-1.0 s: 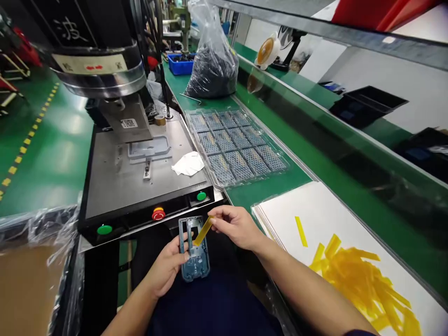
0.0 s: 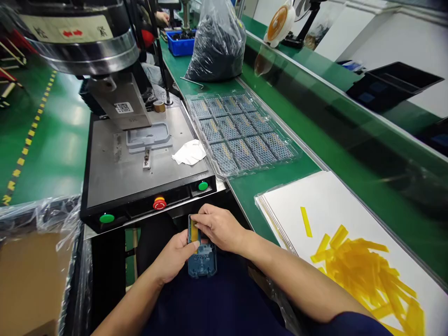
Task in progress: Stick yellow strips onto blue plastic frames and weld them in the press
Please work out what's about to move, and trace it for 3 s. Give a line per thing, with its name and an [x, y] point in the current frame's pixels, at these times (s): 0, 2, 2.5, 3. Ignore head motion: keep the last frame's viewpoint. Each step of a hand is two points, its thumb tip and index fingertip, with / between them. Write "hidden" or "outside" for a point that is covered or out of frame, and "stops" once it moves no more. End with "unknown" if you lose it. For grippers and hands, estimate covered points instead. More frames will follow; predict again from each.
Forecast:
blue plastic frame: [202, 250] hidden [137, 135] [140, 130]
yellow strip: [194, 233] hidden [137, 138] [136, 135]

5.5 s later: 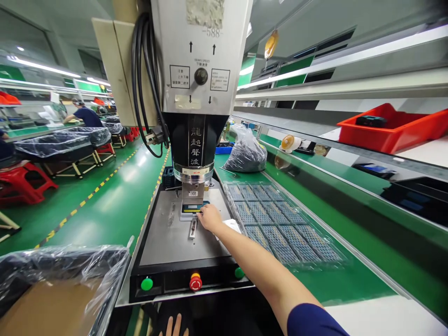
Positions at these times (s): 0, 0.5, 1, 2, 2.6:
blue plastic frame: [194, 208] [191, 209] [199, 236] [214, 324] [222, 327]
yellow strip: [192, 211] [190, 212] [194, 233] [210, 313] [216, 316]
right hand: [198, 213]/[201, 214] [195, 211]/[198, 213] [203, 240]/[207, 243] [215, 314]/[210, 316] [223, 326]/[213, 309]

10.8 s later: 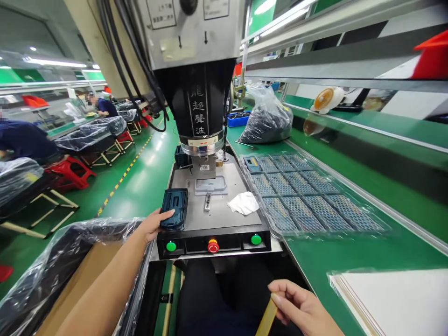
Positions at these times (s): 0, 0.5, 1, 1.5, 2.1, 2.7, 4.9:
blue plastic frame: hidden [170, 202] [164, 200] [234, 288] [243, 291] [250, 286] [207, 183]
yellow strip: [267, 317] [264, 312] [266, 311] [259, 274] [256, 270] [241, 270] [205, 186]
left hand: [176, 211]/[176, 210] [172, 209]/[168, 209] [162, 205]/[160, 206] [223, 288]/[225, 272] [230, 281]/[235, 276] [236, 285]/[239, 271] unknown
right hand: [272, 291]/[268, 294] [266, 286]/[262, 291] [269, 284]/[265, 286] [268, 262]/[268, 261] [269, 276]/[266, 269] [244, 299]/[237, 300] [212, 191]/[211, 186]

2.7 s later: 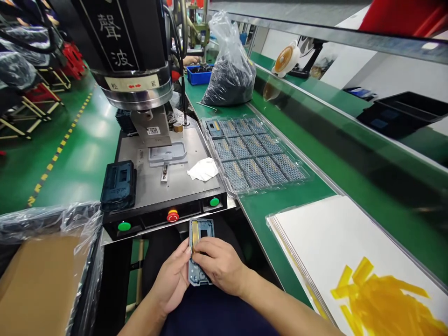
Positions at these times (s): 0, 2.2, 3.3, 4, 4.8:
blue plastic frame: [202, 248] [159, 150] [166, 147] [166, 147] [159, 148]
yellow strip: [195, 234] [158, 154] [162, 153] hidden hidden
right hand: [198, 258]/[192, 260] [168, 159]/[167, 153] [207, 224]/[205, 212] [203, 209]/[197, 206] [169, 155]/[174, 150]

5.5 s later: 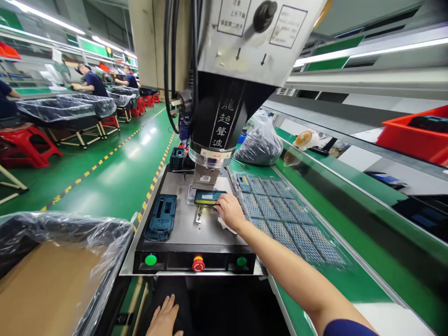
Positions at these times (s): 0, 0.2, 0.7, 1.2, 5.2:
blue plastic frame: [209, 198] [220, 221] [227, 302] [225, 308] [275, 192]
yellow strip: [205, 202] [208, 220] [222, 291] [220, 299] [279, 190]
left hand: [174, 332]/[178, 305] [182, 308]/[181, 297] [206, 288]/[206, 292] [210, 294]/[205, 302] unknown
right hand: [216, 205]/[216, 206] [230, 226]/[231, 228] [228, 280]/[229, 287] [224, 299]/[222, 293] outside

